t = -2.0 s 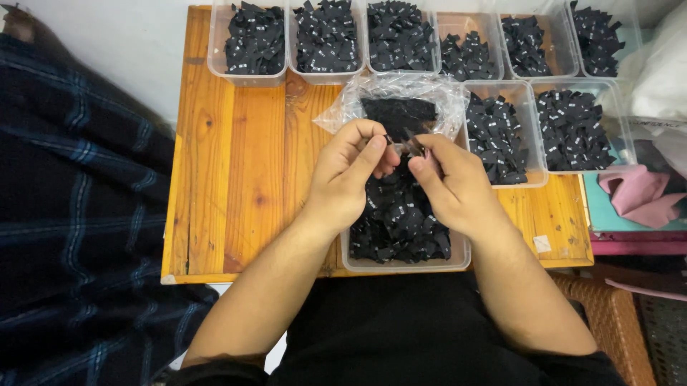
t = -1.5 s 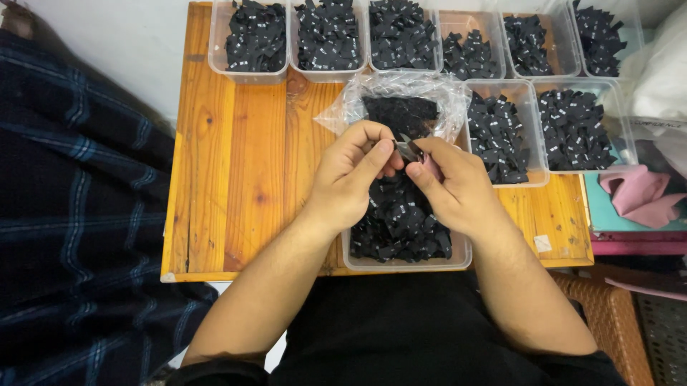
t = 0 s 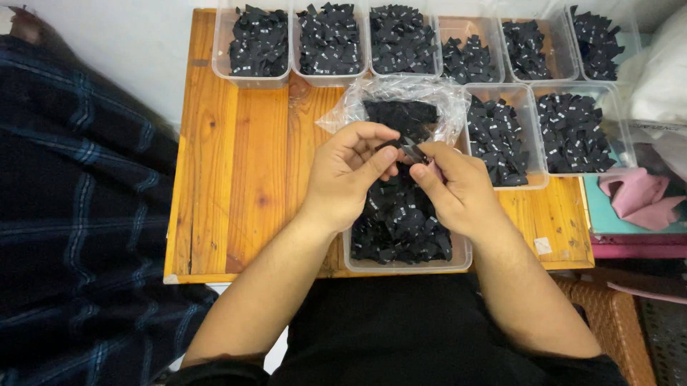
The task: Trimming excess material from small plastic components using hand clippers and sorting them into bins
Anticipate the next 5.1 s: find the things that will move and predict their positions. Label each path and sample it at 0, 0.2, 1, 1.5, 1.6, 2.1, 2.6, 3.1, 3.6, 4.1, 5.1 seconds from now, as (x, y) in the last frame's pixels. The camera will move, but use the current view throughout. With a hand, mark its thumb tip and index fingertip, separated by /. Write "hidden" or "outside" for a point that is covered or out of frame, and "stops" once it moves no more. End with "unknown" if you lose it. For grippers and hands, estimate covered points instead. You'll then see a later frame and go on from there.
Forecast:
pink-handled thread snips: (419, 155) (417, 157) (417, 159) (417, 159) (417, 159) (417, 158) (429, 164) (432, 162) (433, 162) (437, 161) (449, 165)
small black size label: (392, 143) (392, 144) (393, 146) (395, 146) (395, 146) (396, 144) (408, 155) (410, 160) (412, 161) (410, 164) (418, 168)
left hand: (393, 148)/(395, 134) (390, 146)/(395, 135) (391, 148)/(392, 138) (391, 149)/(395, 138) (392, 149)/(396, 138) (389, 143)/(393, 135) (403, 157)/(405, 148) (408, 164)/(408, 151) (405, 163)/(403, 152) (404, 163)/(407, 151) (413, 171)/(415, 159)
right hand: (416, 162)/(410, 159) (416, 163)/(409, 161) (412, 161)/(405, 162) (414, 159)/(405, 163) (414, 161)/(405, 163) (415, 163)/(408, 163) (410, 172)/(414, 160) (417, 167)/(416, 160) (413, 170)/(414, 159) (419, 166)/(416, 158) (421, 170)/(423, 164)

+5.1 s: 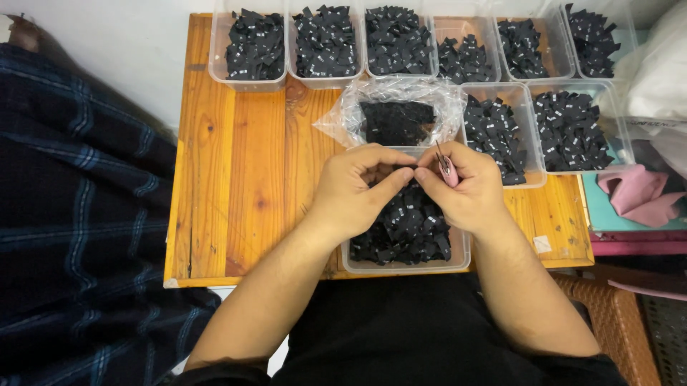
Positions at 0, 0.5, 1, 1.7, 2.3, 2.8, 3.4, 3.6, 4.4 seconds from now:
pink-handled thread snips: (444, 165) (444, 164) (416, 158) stops
small black size label: (414, 168) (413, 166) (387, 143) stops
left hand: (409, 171)/(411, 160) (406, 167)/(407, 157) (380, 143)/(385, 139) stops
right hand: (418, 170)/(419, 164) (418, 168)/(420, 163) (415, 160)/(407, 164) (410, 162)/(407, 170) stops

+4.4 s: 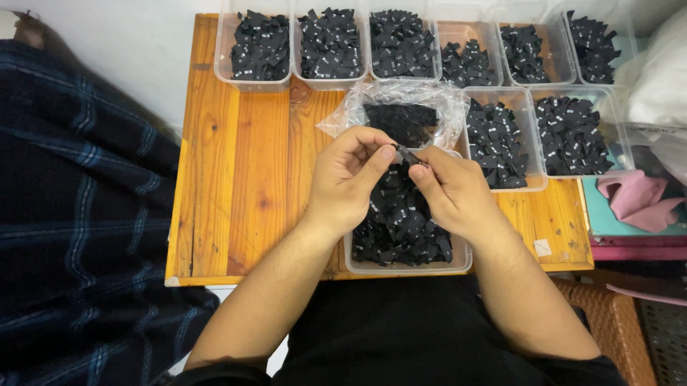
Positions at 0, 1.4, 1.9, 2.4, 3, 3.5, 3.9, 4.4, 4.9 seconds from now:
pink-handled thread snips: (416, 160) (415, 158) (416, 161) (417, 161) (440, 162) (445, 171) (456, 159) (461, 161) (493, 156)
small black size label: (394, 147) (402, 153) (401, 153) (402, 154) (410, 161) (413, 166) (414, 160) (417, 159) (448, 151)
left hand: (390, 146)/(391, 140) (394, 153)/(396, 148) (395, 153)/(396, 150) (397, 156)/(399, 154) (408, 165)/(411, 146) (413, 173)/(413, 151) (394, 151)/(401, 141) (395, 157)/(403, 146) (399, 158)/(404, 148)
right hand: (417, 161)/(411, 172) (419, 161)/(414, 174) (416, 165)/(414, 172) (415, 164)/(414, 171) (414, 167)/(419, 158) (417, 172)/(418, 168) (433, 156)/(431, 156) (435, 156)/(435, 156) (462, 151)/(461, 150)

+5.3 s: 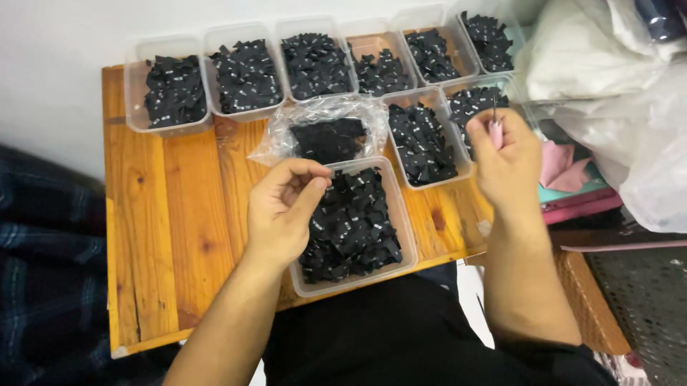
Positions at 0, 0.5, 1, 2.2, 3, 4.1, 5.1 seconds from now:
pink-handled thread snips: (495, 128) (489, 126) (459, 137) (387, 159) (378, 175) stops
left hand: (324, 178)/(326, 168) (330, 186)/(333, 181) (315, 206)/(326, 203) (323, 201)/(323, 200) (335, 184)/(329, 167) (340, 192)/(341, 171) (341, 191)/(341, 174)
right hand: (473, 122)/(475, 121) (482, 129)/(490, 116) (431, 132)/(421, 123) (363, 159)/(356, 154) (349, 179)/(345, 174) (355, 180)/(355, 176) (352, 178)/(350, 177)

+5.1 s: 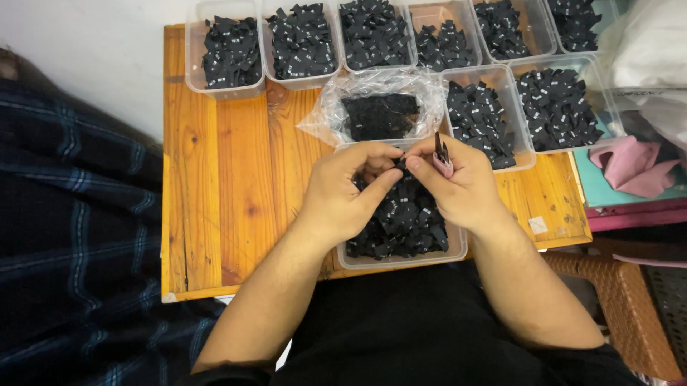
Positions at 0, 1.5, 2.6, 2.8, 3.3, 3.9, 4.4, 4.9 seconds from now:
pink-handled thread snips: (442, 159) (398, 162) (401, 159) (403, 156) (415, 168) (427, 173) (433, 171) (433, 171)
small black size label: (400, 163) (375, 146) (379, 149) (377, 147) (380, 159) (398, 172) stops
left hand: (397, 170)/(400, 152) (372, 148)/(377, 147) (377, 147)/(379, 143) (375, 147)/(378, 140) (382, 165)/(389, 146) (394, 172)/(396, 163) stops
right hand: (407, 158)/(406, 156) (399, 169)/(402, 179) (404, 163)/(403, 177) (404, 158)/(399, 170) (389, 175)/(396, 163) (397, 177)/(402, 171) (404, 174)/(408, 169) (403, 172)/(408, 169)

